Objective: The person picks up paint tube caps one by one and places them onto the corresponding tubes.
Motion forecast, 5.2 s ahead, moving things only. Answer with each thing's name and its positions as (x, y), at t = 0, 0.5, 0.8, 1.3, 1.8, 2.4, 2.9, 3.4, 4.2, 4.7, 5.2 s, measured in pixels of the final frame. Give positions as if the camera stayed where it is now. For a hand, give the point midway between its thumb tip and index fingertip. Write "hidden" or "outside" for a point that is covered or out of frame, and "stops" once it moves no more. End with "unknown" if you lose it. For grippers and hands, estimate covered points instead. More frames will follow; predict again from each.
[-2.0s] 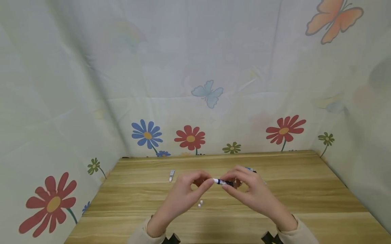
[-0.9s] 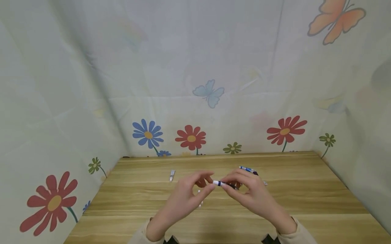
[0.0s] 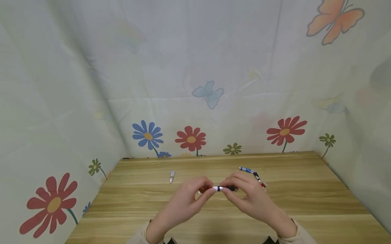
dark blue paint tube: (227, 188) (224, 187) (220, 183) (220, 185) (220, 188) (222, 188) (222, 187) (220, 189) (216, 190) (215, 187) (201, 177)
white tube cap: (214, 188) (212, 186) (208, 182) (208, 184) (208, 186) (210, 188) (211, 188) (209, 191) (205, 191) (203, 190) (190, 182)
left hand: (212, 189) (209, 186) (206, 182) (206, 184) (206, 186) (207, 188) (208, 189) (207, 191) (205, 191) (202, 190) (189, 181)
right hand: (216, 188) (215, 186) (218, 183) (221, 185) (221, 186) (223, 185) (223, 182) (221, 183) (217, 183) (222, 180) (230, 176)

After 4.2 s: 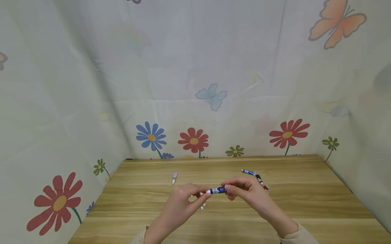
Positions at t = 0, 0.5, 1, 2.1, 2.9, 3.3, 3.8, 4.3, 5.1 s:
dark blue paint tube: (219, 190) (218, 188) (203, 178) (167, 166) (166, 176) (167, 177) (170, 176) stops
white tube cap: (208, 192) (206, 191) (193, 182) (162, 169) hidden hidden hidden hidden (169, 181)
left hand: (208, 191) (205, 190) (192, 182) (160, 169) (159, 176) (160, 179) (163, 182) stops
right hand: (220, 183) (224, 181) (232, 177) (244, 174) (250, 173) (251, 174) (250, 176) (250, 177) (255, 179)

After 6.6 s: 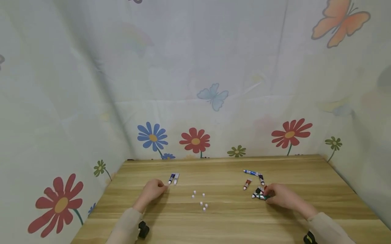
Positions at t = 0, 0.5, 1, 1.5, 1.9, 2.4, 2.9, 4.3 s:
green paint tube: (263, 197) (265, 200) (269, 203) (269, 204) (269, 204) (269, 204) (271, 181) (235, 162)
white tube cap: (193, 196) (193, 196) (193, 196) (193, 196) (193, 196) (193, 196) (188, 175) (201, 158)
left hand: (163, 186) (164, 184) (182, 187) (191, 195) (191, 196) (191, 195) (186, 175) (199, 158)
right hand: (260, 197) (261, 199) (264, 203) (265, 204) (265, 204) (265, 203) (265, 182) (230, 165)

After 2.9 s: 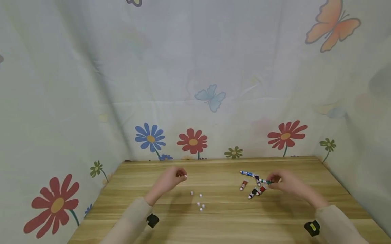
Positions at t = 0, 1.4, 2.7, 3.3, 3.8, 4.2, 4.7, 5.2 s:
green paint tube: (267, 182) (232, 163) (225, 172) (225, 175) stops
white tube cap: (186, 176) (199, 158) (213, 168) (213, 171) stops
left hand: (183, 175) (196, 159) (211, 169) (212, 171) (210, 174) (206, 172) (208, 175) (211, 172)
right hand: (262, 183) (227, 165) (219, 174) (219, 176) stops

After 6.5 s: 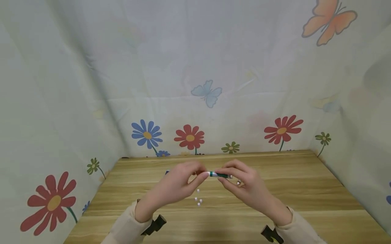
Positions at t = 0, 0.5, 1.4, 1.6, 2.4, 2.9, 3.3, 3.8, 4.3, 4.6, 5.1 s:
green paint tube: (219, 175) (218, 175) (217, 175) (216, 174) (214, 172) (210, 171) (198, 158) (187, 155) (182, 160) (180, 166) (179, 173)
white tube cap: (208, 174) (207, 174) (207, 176) (205, 175) (206, 178) (202, 177) (192, 165) (182, 162) (178, 166) (177, 170) hidden
left hand: (205, 175) (205, 176) (206, 178) (203, 176) (206, 177) (201, 175) (190, 164) (180, 161) (175, 164) (174, 169) (172, 174)
right hand: (213, 175) (213, 175) (214, 173) (214, 173) (218, 166) (215, 164) (223, 160) (229, 161) (234, 163) (236, 164) (238, 165)

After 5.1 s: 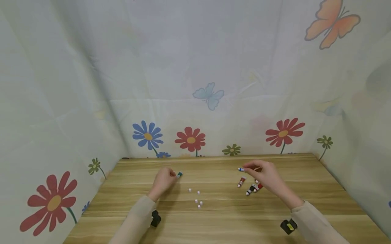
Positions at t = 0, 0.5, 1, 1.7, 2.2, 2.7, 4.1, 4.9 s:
left hand: (173, 175) (170, 179) (170, 178) (173, 177) (181, 179) (187, 185) (187, 188) (187, 189)
right hand: (239, 168) (239, 169) (240, 169) (240, 173) (241, 177) (241, 180) (242, 190) (240, 190)

